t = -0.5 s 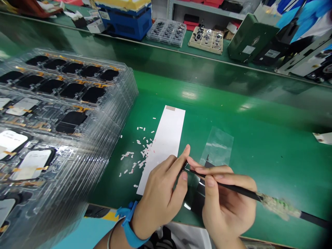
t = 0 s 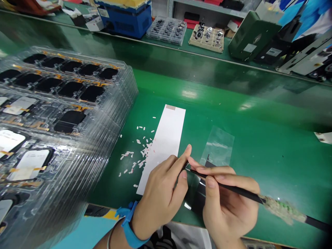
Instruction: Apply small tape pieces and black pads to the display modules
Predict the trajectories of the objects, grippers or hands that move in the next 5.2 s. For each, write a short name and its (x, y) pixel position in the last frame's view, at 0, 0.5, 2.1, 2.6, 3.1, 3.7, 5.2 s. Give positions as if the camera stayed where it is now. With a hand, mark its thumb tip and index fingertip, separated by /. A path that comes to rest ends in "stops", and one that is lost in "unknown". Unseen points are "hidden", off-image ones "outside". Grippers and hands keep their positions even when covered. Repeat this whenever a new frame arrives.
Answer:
black tweezers with taped grip: (259, 200) (258, 204) hidden hidden hidden (180, 189) (186, 158)
small display module: (183, 167) (183, 167) (39, 115) stops
small display module: (69, 121) (69, 121) (69, 121) (69, 114) (159, 186) (155, 166) (154, 164)
left hand: (183, 170)/(191, 145) (184, 171)/(192, 145) (40, 102)/(51, 102) (70, 112)/(54, 120) (162, 191)/(169, 189) (160, 164)/(166, 162) (156, 160)/(157, 162)

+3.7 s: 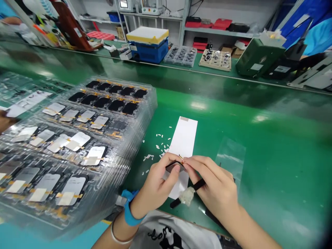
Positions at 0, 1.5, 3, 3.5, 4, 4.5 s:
black tweezers with taped grip: (197, 186) (200, 162) (205, 116) (205, 116) (212, 131) (208, 151)
small display module: (175, 167) (174, 166) (182, 165) (181, 164) (176, 160) (177, 180)
small grey tape piece: (186, 120) (186, 120) (183, 118) (183, 121) (194, 143) (187, 172)
left hand: (179, 165)/(183, 164) (176, 162)/(175, 165) (182, 167)/(187, 166) (181, 166)/(187, 166) (176, 163)/(182, 157) (176, 181)/(183, 179)
right hand: (192, 167)/(184, 162) (181, 162)/(180, 170) (192, 113)/(195, 116) (191, 113)/(195, 117) (201, 130)/(206, 132) (196, 157)/(199, 156)

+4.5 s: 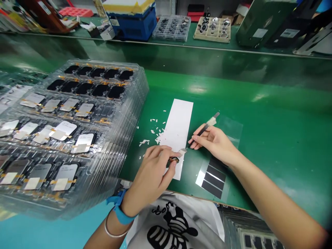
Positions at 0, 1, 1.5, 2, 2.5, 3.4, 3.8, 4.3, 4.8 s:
black tweezers with taped grip: (203, 130) (220, 156) (218, 155) (219, 156) (253, 165) (249, 137) (248, 136) (286, 136) (294, 165)
small display module: (173, 160) (176, 149) (176, 149) (176, 149) (171, 150) (214, 166) (214, 166) (202, 165) (195, 160)
small grey tape piece: (182, 151) (176, 149) (176, 148) (176, 148) (170, 148) hidden hidden hidden (197, 160)
clear film with black pads: (219, 160) (219, 160) (219, 160) (219, 160) (219, 160) (221, 154) stops
left hand: (172, 161)/(179, 158) (173, 142)/(175, 144) (173, 141)/(176, 142) (173, 142)/(175, 145) (178, 144)/(170, 145) (218, 173)/(226, 171) (217, 174)/(223, 170) (213, 163)/(217, 162) (207, 160)/(210, 160)
right hand: (190, 136)/(194, 136) (201, 150)/(206, 153) (201, 149)/(206, 152) (201, 149)/(206, 153) (237, 152)/(247, 155) (230, 136)/(232, 137) (231, 135)/(232, 136) (255, 133)/(259, 135) (239, 159)/(255, 158)

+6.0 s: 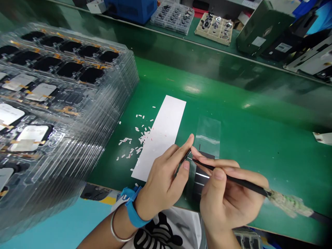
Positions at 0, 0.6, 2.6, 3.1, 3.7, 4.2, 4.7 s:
black tweezers with taped grip: (258, 190) (257, 188) hidden hidden (187, 219) (161, 181) (154, 129)
small display module: (184, 159) (184, 158) (66, 99) stops
small display module: (7, 51) (7, 51) (7, 51) (0, 48) (142, 170) (141, 155) (136, 147)
left hand: (188, 160)/(195, 134) (187, 160)/(194, 134) (56, 75)/(67, 71) (7, 27)/outside (143, 174)/(148, 178) (148, 152)/(151, 156) (132, 143)/(132, 145)

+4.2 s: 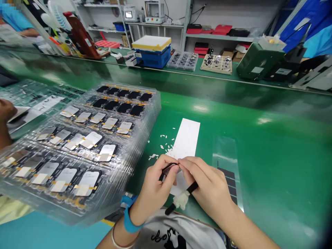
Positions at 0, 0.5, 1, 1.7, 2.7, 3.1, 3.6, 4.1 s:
black tweezers with taped grip: (191, 189) (178, 147) (192, 153) (193, 163) (191, 158) (189, 182) (195, 158) (195, 157)
small display module: (170, 168) (164, 161) (167, 163) (168, 164) stops
left hand: (177, 165)/(178, 168) (164, 158)/(163, 160) (169, 160)/(168, 160) (169, 160)/(169, 161) (169, 157)/(169, 159) (169, 157)/(170, 158) (174, 165)/(173, 160) (173, 164)/(174, 161)
right hand: (185, 168)/(178, 162) (170, 149)/(170, 152) (171, 158)/(173, 166) (174, 160)/(173, 165) (175, 158)/(174, 159) (182, 165)/(178, 165) (177, 164)/(177, 166) (175, 163)/(177, 167)

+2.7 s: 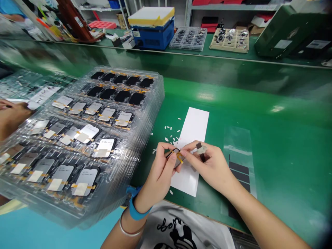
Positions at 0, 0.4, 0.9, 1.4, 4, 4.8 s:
black tweezers with taped grip: (201, 153) (200, 181) (206, 153) (206, 152) (281, 218) (275, 204)
left hand: (175, 152)/(175, 154) (175, 152)/(176, 153) (181, 161)/(180, 155) (180, 160)/(181, 156) unknown
right hand: (183, 153)/(181, 154) (191, 161)/(186, 161) (184, 160)/(184, 161) (182, 158)/(184, 163) (313, 244)/(261, 197) unknown

